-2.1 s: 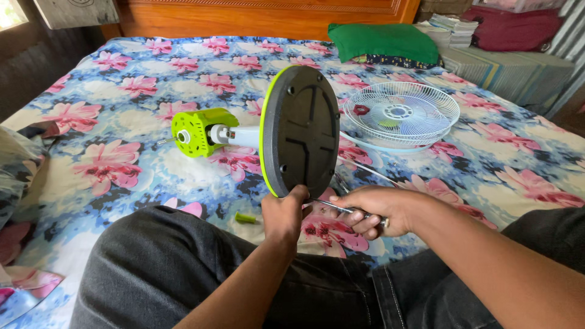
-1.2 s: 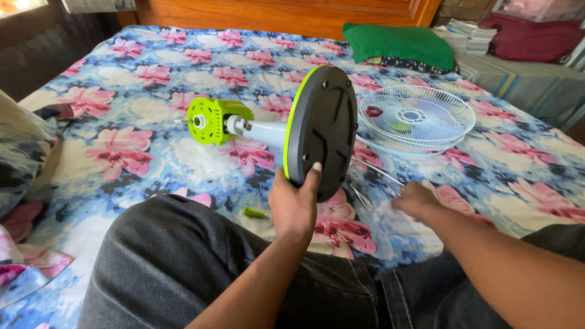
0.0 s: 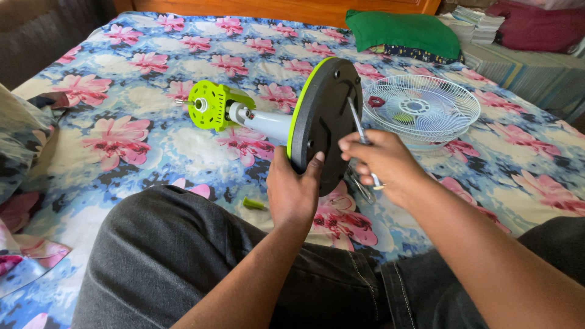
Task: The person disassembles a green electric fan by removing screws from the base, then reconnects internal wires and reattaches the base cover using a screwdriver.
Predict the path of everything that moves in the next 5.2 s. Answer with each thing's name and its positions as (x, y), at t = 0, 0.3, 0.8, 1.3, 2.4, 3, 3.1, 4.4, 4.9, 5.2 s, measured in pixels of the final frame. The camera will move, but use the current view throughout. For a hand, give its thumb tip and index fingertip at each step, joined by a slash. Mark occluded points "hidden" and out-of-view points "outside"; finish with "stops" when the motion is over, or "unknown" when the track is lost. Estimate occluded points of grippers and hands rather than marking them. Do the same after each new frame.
slim metal screwdriver: (364, 141) (379, 189) (376, 160) (350, 140) (340, 145) (343, 147) (344, 147) (343, 149) (369, 152) (364, 165)
right hand: (346, 147)/(345, 149) (362, 200)/(361, 195) (356, 166)/(360, 164) (326, 151)/(328, 147) (321, 152)/(318, 148) (323, 153)/(320, 149) (324, 152)/(321, 148) (321, 154)/(323, 153) (368, 156)/(363, 143) (368, 170)/(356, 164)

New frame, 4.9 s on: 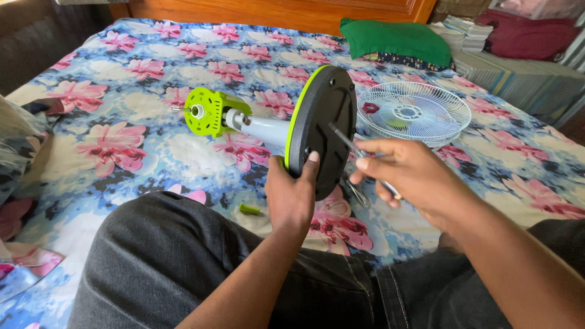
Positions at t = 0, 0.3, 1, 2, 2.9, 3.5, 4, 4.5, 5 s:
green and white fan body with black round base: (308, 132) (310, 134) (310, 134) (312, 139) (303, 148) stops
slim metal screwdriver: (363, 158) (358, 171) (356, 172) (354, 179) (345, 211) (344, 210) (346, 209) (343, 207) (341, 209)
left hand: (315, 156)/(295, 166) (316, 157)/(295, 169) (317, 160)/(295, 169) (317, 166)/(294, 172) (299, 206)/(278, 198) (297, 203)/(282, 206) (299, 203)/(284, 204) (299, 202)/(285, 205) (299, 203)/(286, 208)
right hand: (362, 162)/(357, 149) (361, 176)/(350, 170) (352, 182)/(351, 172) (355, 171)/(353, 191) (339, 207)/(337, 221) (333, 202)/(330, 215) (332, 199)/(323, 214) (334, 198)/(332, 208) (331, 196)/(317, 209)

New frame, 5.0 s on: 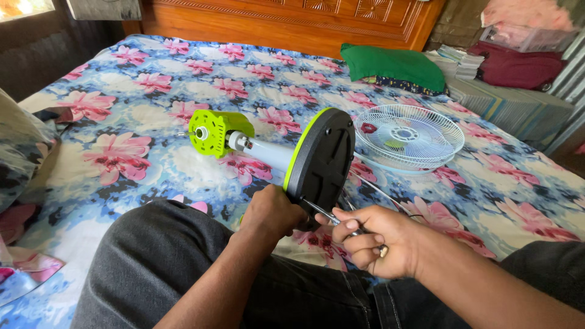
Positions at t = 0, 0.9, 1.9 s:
slim metal screwdriver: (344, 225) (342, 213) (350, 216)
right hand: (334, 211)/(321, 224) (324, 213)/(320, 210) (331, 206)/(324, 221)

